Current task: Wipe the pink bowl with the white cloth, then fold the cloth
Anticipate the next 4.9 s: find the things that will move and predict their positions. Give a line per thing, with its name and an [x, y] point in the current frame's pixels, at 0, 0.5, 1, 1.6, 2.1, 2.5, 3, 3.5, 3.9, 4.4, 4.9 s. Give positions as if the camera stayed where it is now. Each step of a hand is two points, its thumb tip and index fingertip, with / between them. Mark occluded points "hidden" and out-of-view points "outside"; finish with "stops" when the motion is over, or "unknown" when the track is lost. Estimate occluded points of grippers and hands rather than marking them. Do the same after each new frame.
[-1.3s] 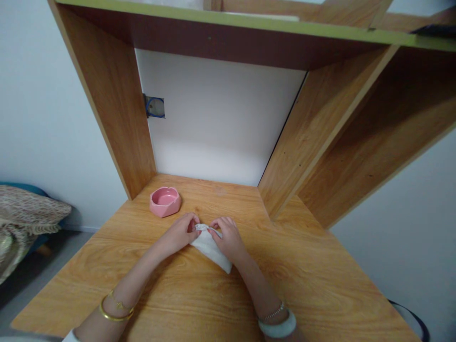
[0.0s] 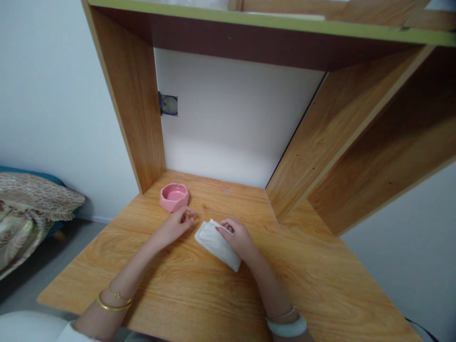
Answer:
pink bowl: [175, 197] [175, 198] [177, 198] [210, 219] [219, 219] [215, 216] [217, 218] [216, 221] [216, 216] stops
white cloth: [217, 244] [256, 199] [261, 220] [256, 244] [258, 245] [255, 246] [257, 244] [260, 245] [259, 246] stops
left hand: [195, 219]/[195, 219] [171, 197]/[163, 201] [176, 195]/[172, 200] [211, 214]/[210, 207] [217, 222]/[212, 203] [214, 227]/[208, 203] [218, 225]/[214, 201] [216, 225]/[216, 204] [215, 228]/[211, 201] [217, 223]/[220, 201] [218, 221]/[214, 195]
right hand: [219, 228]/[219, 228] [271, 176]/[273, 178] [261, 185]/[263, 188] [215, 209]/[213, 212] [230, 218]/[229, 211] [227, 218]/[232, 206] [230, 218]/[233, 203] [228, 218]/[236, 202] [231, 217]/[234, 203] [226, 218]/[234, 200] [231, 217]/[236, 202]

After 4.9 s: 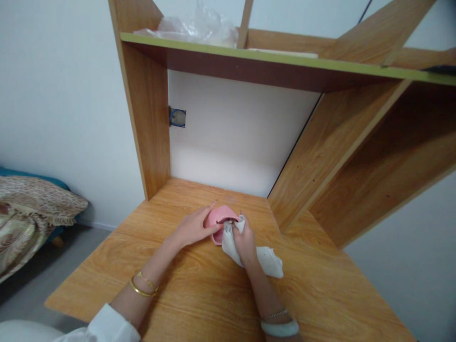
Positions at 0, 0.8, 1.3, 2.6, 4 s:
left hand: [222, 229]/[218, 204] [218, 223]/[214, 202] [221, 230]/[226, 205] [225, 230]/[228, 212] [215, 228]/[217, 208]

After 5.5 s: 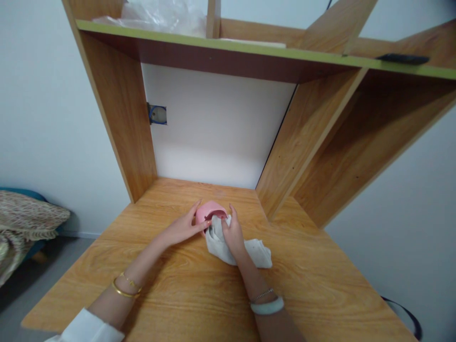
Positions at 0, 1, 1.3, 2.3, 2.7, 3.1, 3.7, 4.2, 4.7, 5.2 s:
pink bowl: [210, 215] [208, 217] [206, 221] [206, 220] [211, 215] [204, 220] [210, 216] [206, 224] [204, 223] [202, 222]
white cloth: [247, 250] [227, 251] [226, 251] [225, 250] [227, 250] [223, 250] [226, 251] [223, 250] [226, 250] [224, 246]
left hand: [211, 224]/[205, 202] [207, 225]/[200, 205] [206, 225]/[205, 205] [205, 224]/[209, 204] [212, 227]/[204, 203] [202, 224]/[202, 204] [209, 226]/[203, 203] [206, 227]/[212, 207] unknown

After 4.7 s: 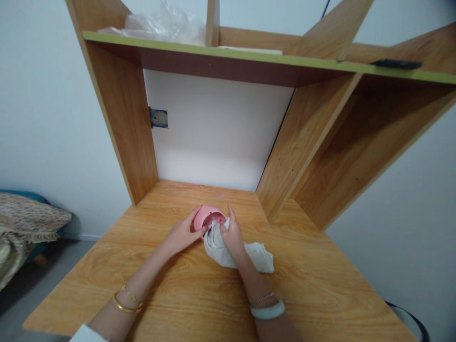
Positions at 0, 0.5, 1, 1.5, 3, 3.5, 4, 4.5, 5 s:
pink bowl: [203, 225] [202, 224] [189, 205] [206, 216] [244, 214] stops
white cloth: [225, 253] [223, 249] [212, 261] [205, 261] [206, 261] [214, 271] [216, 270] [219, 266] [215, 266]
right hand: [222, 224]/[229, 205] [217, 218]/[229, 204] [192, 239]/[208, 217] [216, 214]/[214, 209] [244, 248]/[242, 243] [268, 283]/[266, 283] [258, 252]/[257, 253] [258, 252]/[262, 253] [260, 255]/[268, 260]

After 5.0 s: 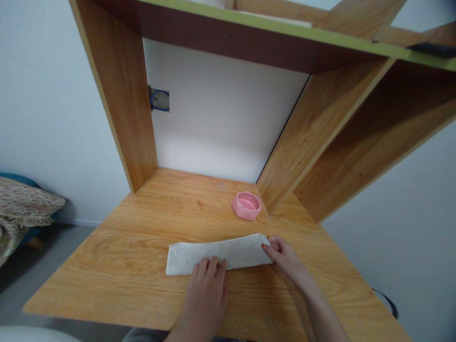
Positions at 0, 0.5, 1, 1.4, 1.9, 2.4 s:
white cloth: [218, 254] [186, 259] [202, 252] [195, 257] [192, 259] [251, 232]
left hand: [218, 283]/[226, 265] [225, 300]/[232, 276] [204, 311]/[217, 292] [170, 273]/[187, 261] [164, 287]/[181, 273] [170, 284]/[186, 267]
right hand: [262, 245]/[269, 249] [200, 241]/[198, 235] [178, 247]/[175, 241] [217, 247]/[214, 241] [212, 255]/[215, 248] [268, 232]/[269, 229]

